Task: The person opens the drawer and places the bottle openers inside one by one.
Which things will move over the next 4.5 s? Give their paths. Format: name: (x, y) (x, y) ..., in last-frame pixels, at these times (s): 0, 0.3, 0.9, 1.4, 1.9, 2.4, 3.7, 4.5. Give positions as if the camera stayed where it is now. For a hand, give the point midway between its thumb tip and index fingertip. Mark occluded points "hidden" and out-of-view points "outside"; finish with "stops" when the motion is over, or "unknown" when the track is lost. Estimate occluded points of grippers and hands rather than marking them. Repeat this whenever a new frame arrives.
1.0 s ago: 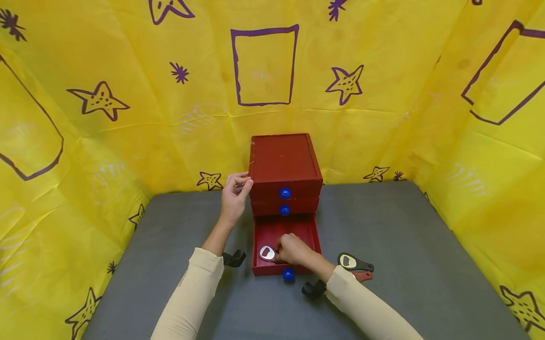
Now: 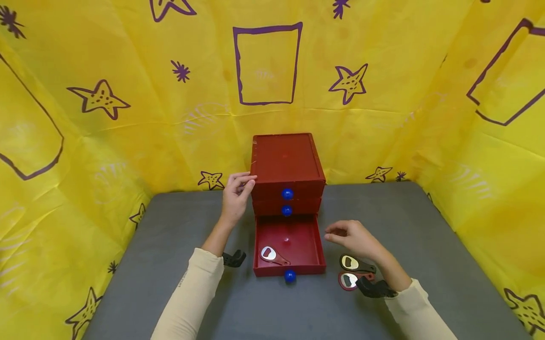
black bottle opener: (355, 264) (355, 264) (355, 264) (355, 264) (354, 262) (355, 259) (328, 236) (299, 234)
right hand: (323, 238) (345, 242) (363, 264) (364, 271) (363, 271) (366, 272) (334, 247) (307, 244)

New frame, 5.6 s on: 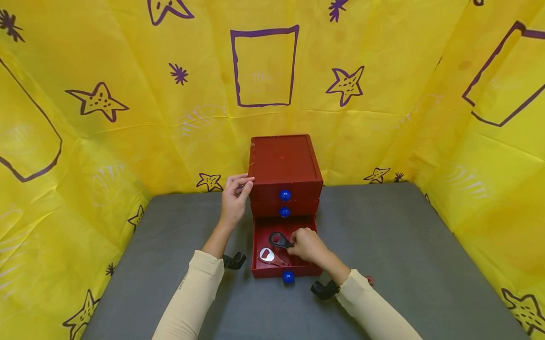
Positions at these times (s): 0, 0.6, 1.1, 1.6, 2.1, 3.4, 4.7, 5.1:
red bottle opener: (353, 282) (353, 282) (353, 282) (353, 282) (352, 281) (348, 272) (305, 237) (294, 237)
right hand: (288, 253) (288, 254) (307, 252) (344, 268) (360, 291) (355, 285) (312, 246) (300, 246)

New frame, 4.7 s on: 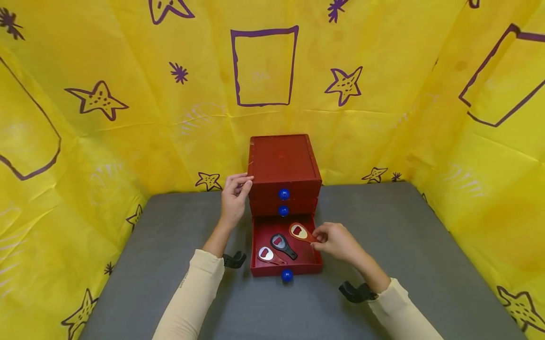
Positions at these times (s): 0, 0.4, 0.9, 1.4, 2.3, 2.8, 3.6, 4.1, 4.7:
red bottle opener: (304, 235) (293, 236) (291, 231) (288, 229) (292, 235) stops
right hand: (311, 245) (299, 245) (296, 242) (293, 239) (294, 242) (293, 245) (297, 274) (291, 293) (280, 285)

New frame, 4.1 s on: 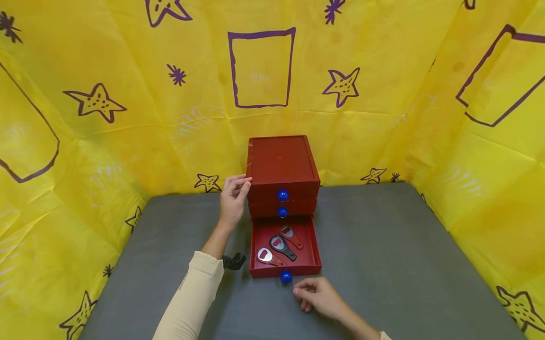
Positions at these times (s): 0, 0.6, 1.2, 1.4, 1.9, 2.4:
red bottle opener: (270, 258) (270, 258) (269, 245) (269, 235) hidden hidden
black bottle opener: (282, 247) (282, 247) (281, 235) (282, 229) hidden hidden
red drawer with blue knob: (284, 248) (283, 248) (284, 237) (283, 229) (282, 221) (282, 221)
right hand: (290, 295) (279, 286) (279, 269) (278, 256) (278, 231) (279, 231)

